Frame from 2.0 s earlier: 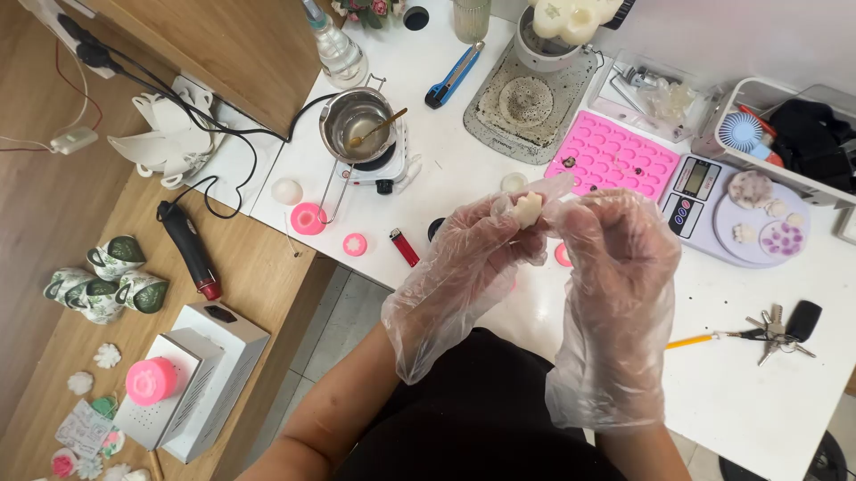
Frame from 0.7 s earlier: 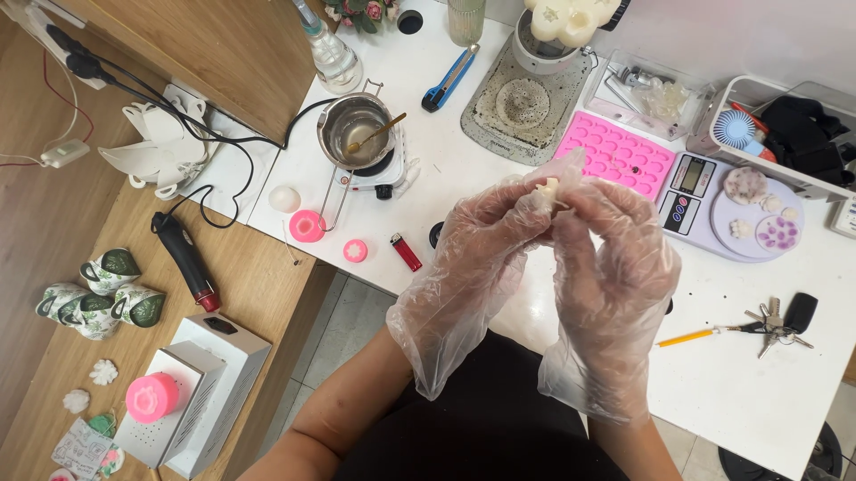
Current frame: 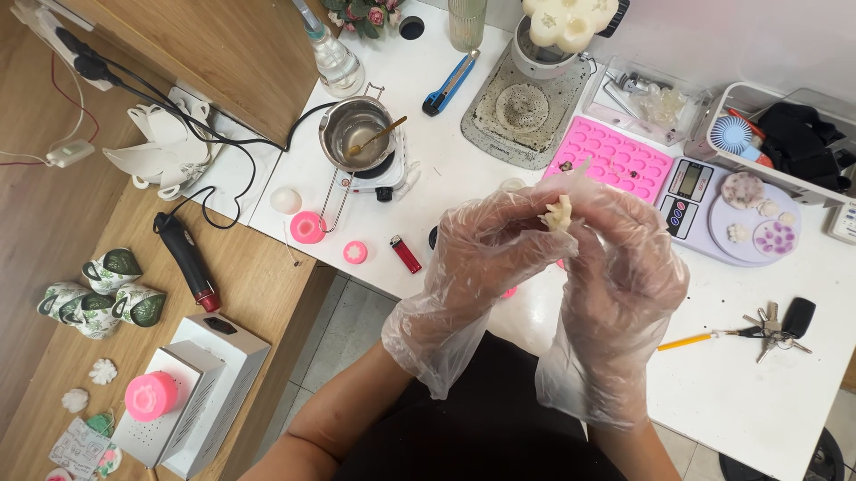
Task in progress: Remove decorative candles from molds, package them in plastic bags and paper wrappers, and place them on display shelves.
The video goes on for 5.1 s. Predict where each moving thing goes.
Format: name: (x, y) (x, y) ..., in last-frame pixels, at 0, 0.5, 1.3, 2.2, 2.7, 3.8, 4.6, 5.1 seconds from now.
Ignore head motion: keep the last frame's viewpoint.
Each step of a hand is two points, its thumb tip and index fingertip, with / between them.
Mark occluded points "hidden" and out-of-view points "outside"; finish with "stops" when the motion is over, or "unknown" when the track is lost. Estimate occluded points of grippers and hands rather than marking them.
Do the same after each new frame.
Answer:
small cream flower candle: (558, 214) (559, 213) (538, 214) (272, 196) (257, 153) (297, 127) (300, 130) (303, 132)
long gold spoon: (377, 135) (377, 135) (377, 135) (343, 135) (343, 124) (275, 91) (269, 101) (262, 103)
left hand: (559, 241)/(564, 210) (568, 244)/(559, 186) (545, 237)/(545, 189) (274, 203)/(262, 174) (262, 158)/(258, 130) (297, 132)/(305, 106) (301, 138)/(308, 112) (305, 139)/(312, 114)
right hand: (570, 225)/(578, 202) (590, 252)/(576, 215) (567, 210)/(539, 200) (388, 120)/(420, 111) (389, 110)/(404, 124) (380, 85)/(389, 118) (374, 110)/(388, 124) (367, 115)/(384, 130)

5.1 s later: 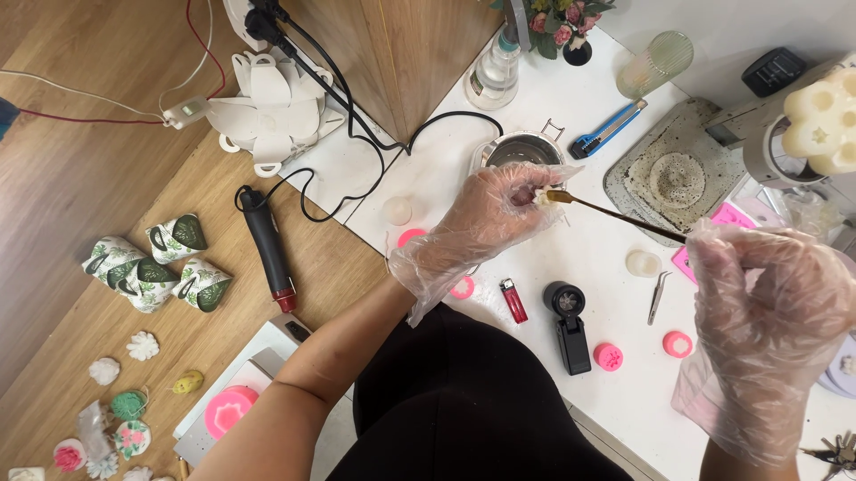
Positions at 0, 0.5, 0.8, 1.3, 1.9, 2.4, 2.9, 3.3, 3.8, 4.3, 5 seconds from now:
small cream flower candle: (543, 198) (546, 198) (541, 196) (541, 197) (529, 250) (292, 475) (224, 441) stops
long gold spoon: (621, 215) (641, 211) (699, 179) (571, 197) (547, 196) (547, 196) hidden hidden hidden hidden hidden
left hand: (551, 212)/(559, 181) (547, 212)/(559, 185) (535, 215)/(551, 181) (524, 228)/(545, 177) (516, 289)/(525, 230) outside/(278, 459) (226, 459)/(211, 433) outside/(172, 470) outside outside outside
right hand: (708, 246)/(719, 266) (736, 245)/(744, 267) (813, 220)/(781, 240) (594, 191)/(590, 207) (590, 290)/(591, 280) (490, 337)/(486, 322) (420, 381)/(422, 363) (393, 400)/(398, 375) (351, 424)/(356, 397) (317, 458)/(324, 431) (326, 451)/(327, 426)

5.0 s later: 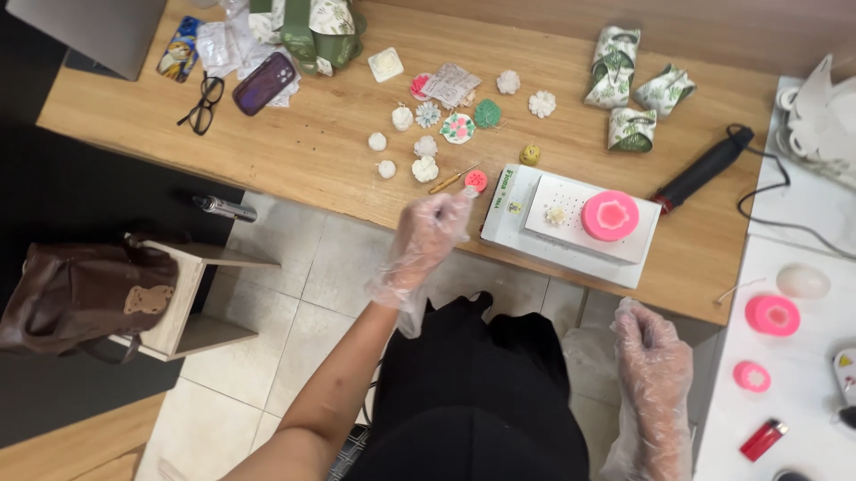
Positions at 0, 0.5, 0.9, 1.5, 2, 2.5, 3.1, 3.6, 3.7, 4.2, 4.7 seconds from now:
printed plastic bag: (451, 86) (451, 86) (455, 95) (354, 100) (341, 105) (313, 90) (318, 120) (301, 107) (296, 100) (305, 112) (271, 95)
left hand: (464, 198)/(448, 222) (434, 121)/(438, 128) (450, 105)/(446, 107) (354, 110)/(349, 105) (343, 95)/(351, 93) (323, 86)/(316, 83) (333, 106)/(330, 105) (322, 100)/(340, 95) (320, 96)/(339, 92) (294, 90)/(324, 86) (274, 85)/(329, 73)
right hand: (621, 316)/(629, 305) (581, 312)/(586, 319) (456, 244)/(462, 255) (354, 106)/(367, 100) (369, 123)/(371, 107) (331, 107)/(330, 112) (359, 122)/(361, 116) (320, 106)/(346, 100) (304, 107)/(343, 93) (360, 125)/(368, 121) (346, 92)/(330, 88)

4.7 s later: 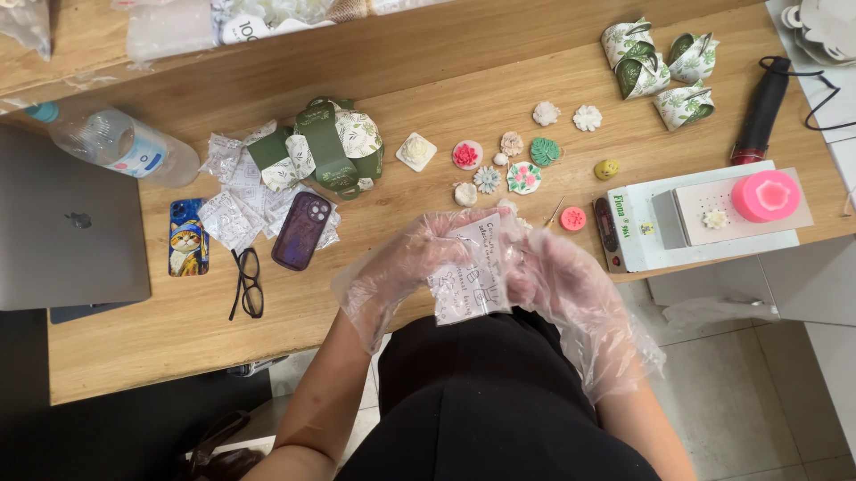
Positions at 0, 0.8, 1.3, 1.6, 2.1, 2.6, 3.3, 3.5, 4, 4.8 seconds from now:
printed plastic bag: (469, 271) (484, 257) (490, 269) (486, 271) (480, 262) (481, 253) (487, 229) (481, 231) (489, 257) (451, 231)
left hand: (470, 260)/(508, 215) (500, 236)/(501, 229) (501, 239)/(509, 232) (504, 226)/(510, 240) (493, 219)/(464, 227) (493, 210)/(472, 213) (474, 205)/(477, 180) (469, 203)/(475, 180) (506, 297)/(515, 195) (455, 247)/(446, 178)
right hand: (550, 228)/(499, 226) (516, 255)/(524, 236) (533, 254)/(525, 248) (528, 258)/(514, 244) (519, 261)/(501, 245) (526, 245)/(511, 239) (526, 228)/(509, 222) (517, 240)/(500, 206) (502, 264)/(484, 234) (505, 246)/(520, 236)

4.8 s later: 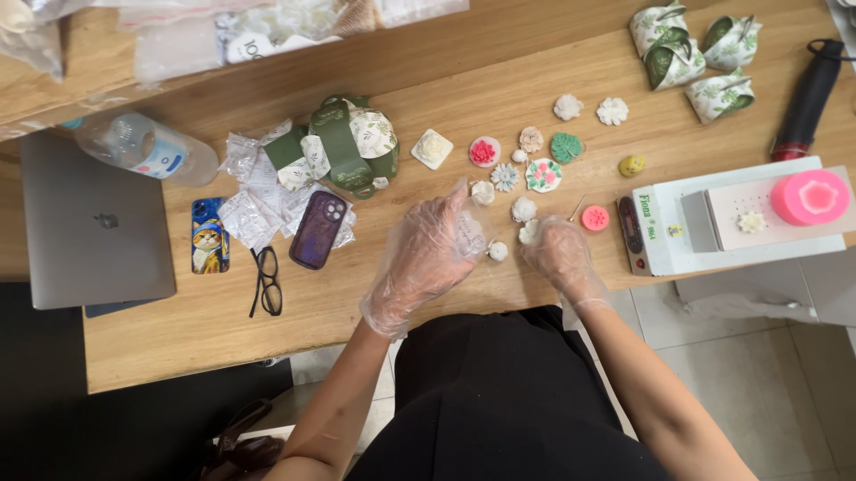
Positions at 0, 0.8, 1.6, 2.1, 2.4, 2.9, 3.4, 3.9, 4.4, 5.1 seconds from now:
printed plastic bag: (468, 235) (498, 280) (478, 341) (478, 349) (540, 293) (567, 297) (550, 283) (564, 288) (550, 287) (552, 287)
white broad-petaled flower candle: (530, 232) (542, 253) (550, 299) (583, 296) (612, 278) hidden hidden hidden (620, 257) (623, 290)
left hand: (472, 251)/(463, 181) (533, 289)/(547, 216) (507, 259)/(521, 278) (479, 291)/(495, 299) (515, 237)/(519, 230) (564, 250)/(546, 252) (548, 219)/(543, 227) (553, 221)/(543, 233) (555, 222)/(552, 229) (543, 210)/(535, 223)
right hand: (524, 245)/(540, 235) (552, 285)/(533, 223) (581, 318)/(555, 289) (618, 316)/(587, 280) (653, 293)/(625, 256) (584, 266)/(573, 250) (575, 273)/(563, 266) (598, 256)/(606, 236) (590, 268)/(595, 259) (591, 272)/(609, 268)

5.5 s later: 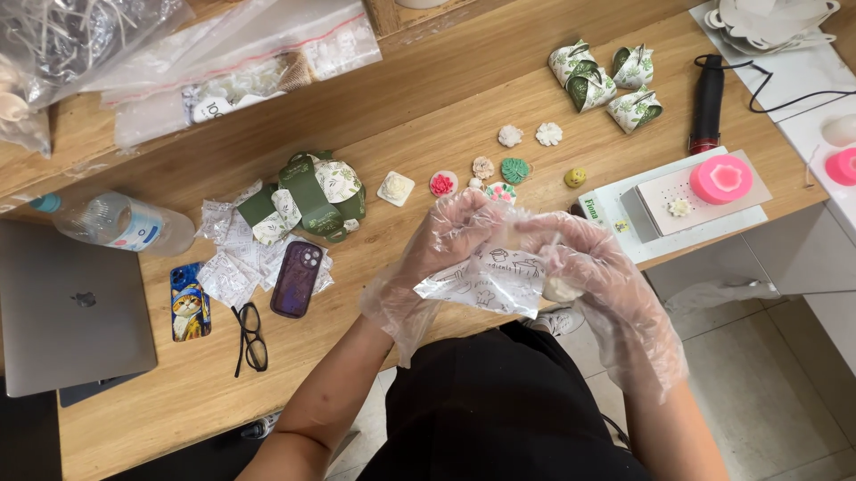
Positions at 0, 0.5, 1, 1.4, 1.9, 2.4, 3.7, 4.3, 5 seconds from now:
printed plastic bag: (487, 278) (468, 264) (477, 267) (493, 267) (522, 278) (488, 306) (493, 246) (517, 250) (505, 243)
white broad-petaled flower candle: (562, 286) (526, 252) (524, 275) hidden hidden hidden (492, 262) (525, 262) (505, 263)
left hand: (495, 221)/(496, 219) (491, 221)/(501, 213) (495, 248)/(508, 208) (502, 220)/(489, 227) (493, 212)/(491, 225) (478, 216)/(479, 230) (487, 207)/(489, 210) (491, 233)/(496, 227) (484, 212)/(472, 209)
right hand: (552, 256)/(528, 230) (489, 265)/(491, 214) (500, 246)/(507, 223) (505, 243)/(518, 236) (541, 262)/(535, 234) (534, 240)/(527, 230) (534, 241)/(530, 228) (567, 215)/(574, 205) (546, 236)/(548, 204)

